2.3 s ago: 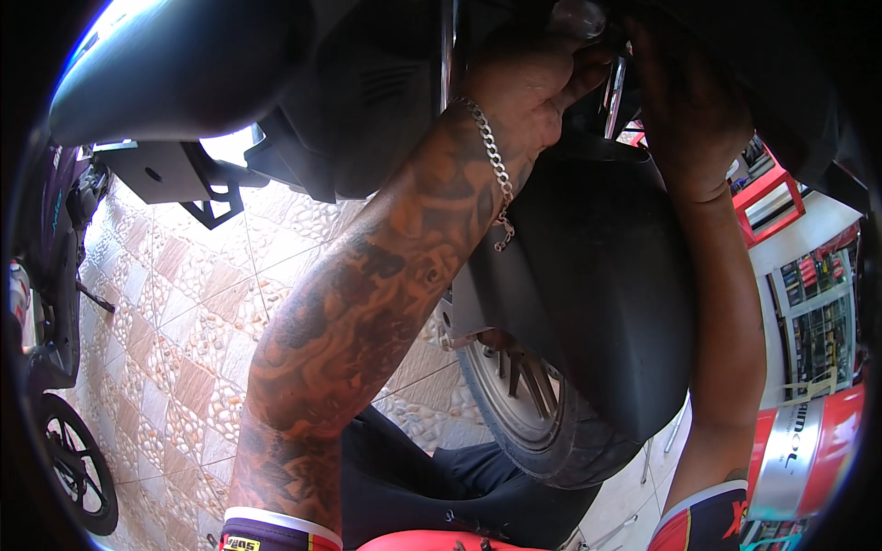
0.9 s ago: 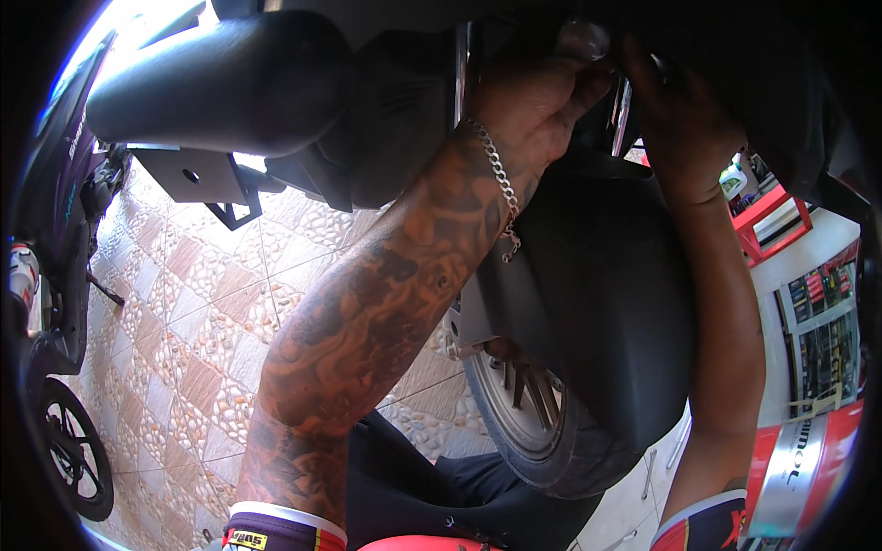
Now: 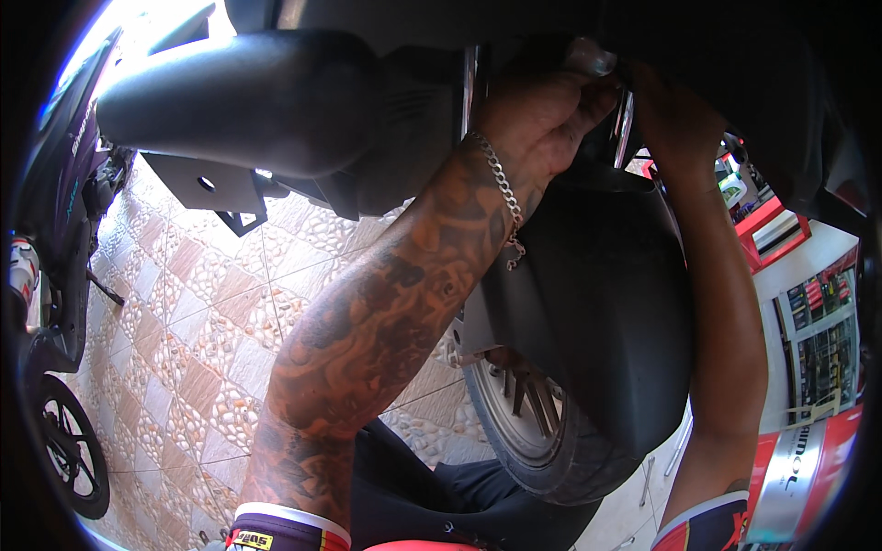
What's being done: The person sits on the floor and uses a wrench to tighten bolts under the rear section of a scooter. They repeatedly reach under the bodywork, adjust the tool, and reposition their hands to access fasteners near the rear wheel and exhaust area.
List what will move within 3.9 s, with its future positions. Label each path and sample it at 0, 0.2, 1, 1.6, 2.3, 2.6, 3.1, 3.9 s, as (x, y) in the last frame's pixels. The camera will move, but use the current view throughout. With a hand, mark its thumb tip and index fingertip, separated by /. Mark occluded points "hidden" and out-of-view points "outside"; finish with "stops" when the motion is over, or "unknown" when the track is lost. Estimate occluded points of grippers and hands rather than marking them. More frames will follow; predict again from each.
left hand: (586, 62)/(594, 55) (586, 64)/(595, 59) (583, 79)/(598, 69) (580, 75)/(597, 73) (588, 73)/(598, 74) (565, 84)/(600, 79) (549, 81)/(585, 63) (496, 72)/(489, 39)
right hand: (644, 84)/(630, 66) (646, 85)/(634, 66) (640, 90)/(636, 78) (611, 75)/(615, 53) (614, 76)/(616, 55) (607, 103)/(599, 83) (630, 127)/(624, 100) (642, 458)/(648, 446)

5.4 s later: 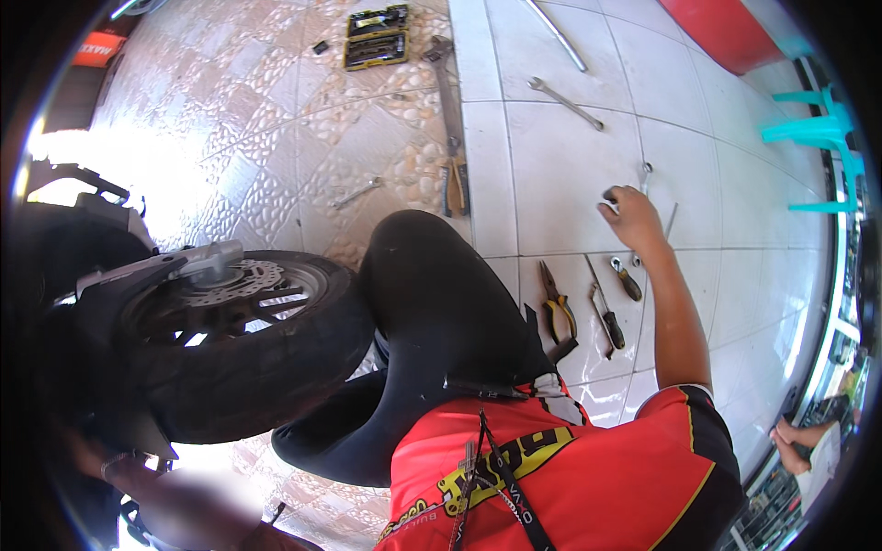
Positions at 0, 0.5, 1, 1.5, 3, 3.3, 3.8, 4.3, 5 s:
small silver wrench: (357, 193) (390, 199) (364, 173) (59, 238) hidden hidden hidden hidden hidden
right hand: (598, 207)/(605, 201) (386, 190)/(373, 181) (388, 160)/(383, 159) (77, 207)/(71, 198) unknown

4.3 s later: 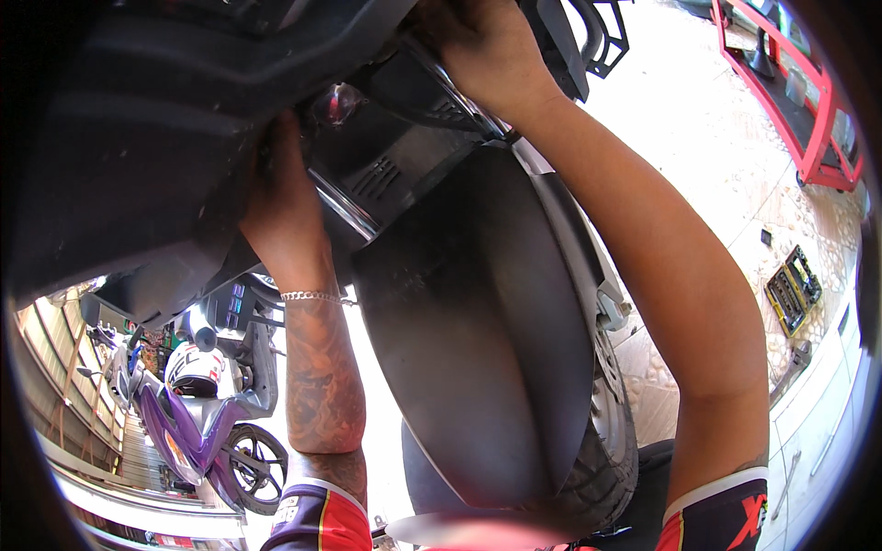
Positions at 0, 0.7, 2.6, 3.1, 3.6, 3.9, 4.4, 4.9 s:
left hand: (282, 119)/(271, 107) (261, 118)/(254, 110) (285, 138)/(277, 129) (287, 129)/(277, 122) (284, 131)/(276, 118) (288, 131)/(278, 121) (286, 132)/(278, 119) (293, 136)/(280, 125)
right hand: (419, 29)/outside (404, 16)/(402, 2) (412, 36)/(416, 22) (432, 24)/(421, 12) (437, 8)/(427, 5) (437, 17)/(421, 5) (436, 21)/(414, 12) (428, 18)/(417, 10)

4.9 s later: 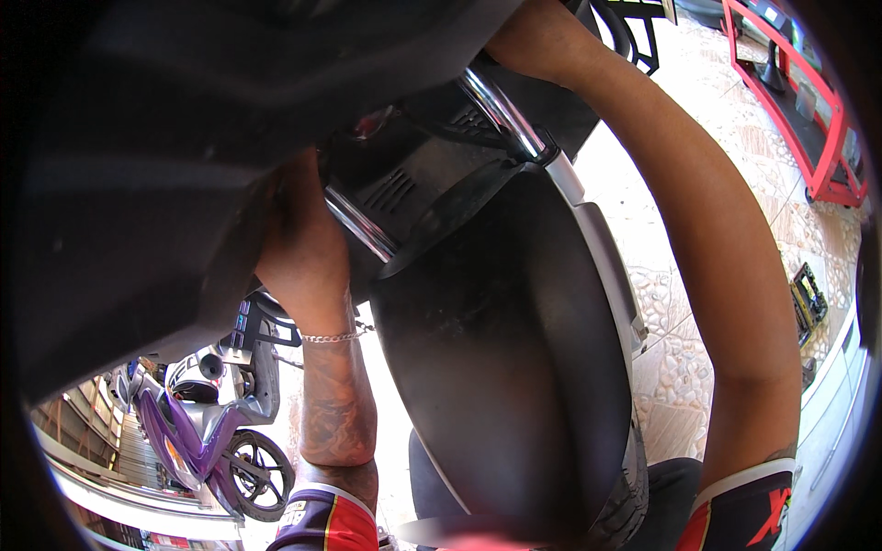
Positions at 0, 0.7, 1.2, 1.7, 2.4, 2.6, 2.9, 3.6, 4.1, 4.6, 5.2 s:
left hand: (307, 148)/(291, 134) (285, 170)/(262, 135) (269, 150)/(252, 131) (284, 145)/(273, 130) (329, 144)/(293, 138) (396, 140)/(308, 126) (395, 137)/(310, 125) (392, 137)/(318, 120) (392, 135)/(321, 120) (393, 135)/(324, 123) (394, 133)/(332, 126)
right hand: (454, 24)/(442, 14) (459, 50)/(461, 40) (452, 42)/(457, 32) (458, 49)/(468, 43) (460, 48)/(460, 42) (448, 33)/(447, 26) (455, 51)/(457, 44) (452, 49)/(465, 44) (451, 47)/(462, 41) (441, 47)/(456, 40) (453, 45)/(465, 43)

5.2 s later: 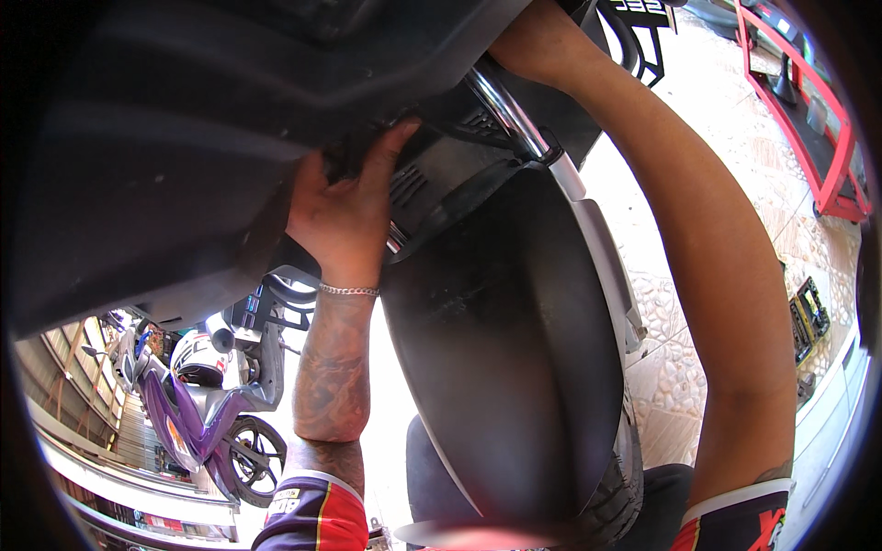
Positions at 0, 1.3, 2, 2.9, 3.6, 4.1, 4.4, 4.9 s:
left hand: (409, 131)/(351, 122) (403, 141)/(349, 121) (355, 128)/(329, 118) (353, 119)/(314, 107) (361, 116)/(307, 114) (352, 105)/(304, 121) (347, 109)/(312, 131) (339, 120)/(319, 130)
right hand: (468, 49)/(479, 47) (556, 16)/(534, 16) (722, 462)/(717, 460) (692, 474)/(693, 467) stops

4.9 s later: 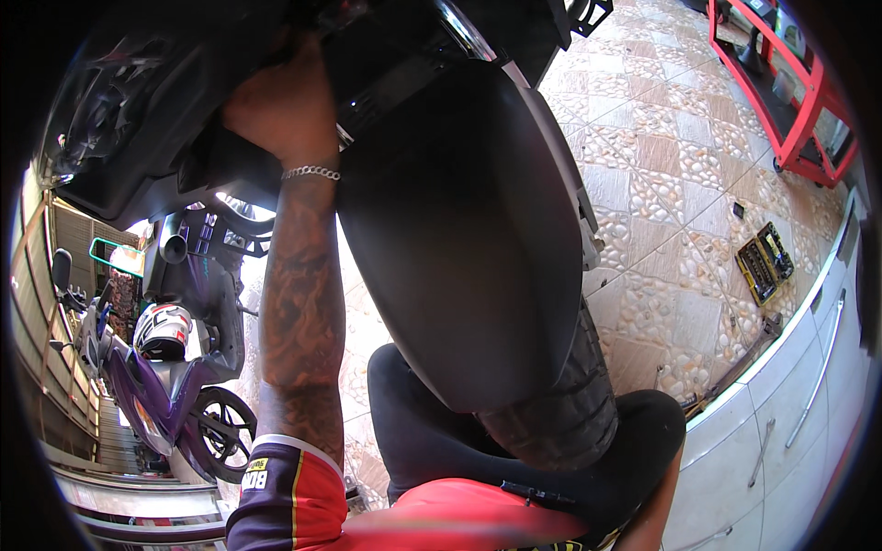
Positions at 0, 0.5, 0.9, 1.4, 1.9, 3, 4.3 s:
left hand: (302, 39)/(282, 50) (298, 35)/(277, 43) (295, 31)/(274, 34) (294, 27)/(267, 31) (291, 30)/(272, 32) (357, 47)/(327, 32) (368, 396)/(404, 384)
right hand: (660, 413)/(660, 407) (658, 404)/(658, 398) (655, 400)/(655, 395) (655, 397)/(654, 392) (673, 401)/(672, 396) (299, 43)/(304, 21) (409, 448)/(416, 437)

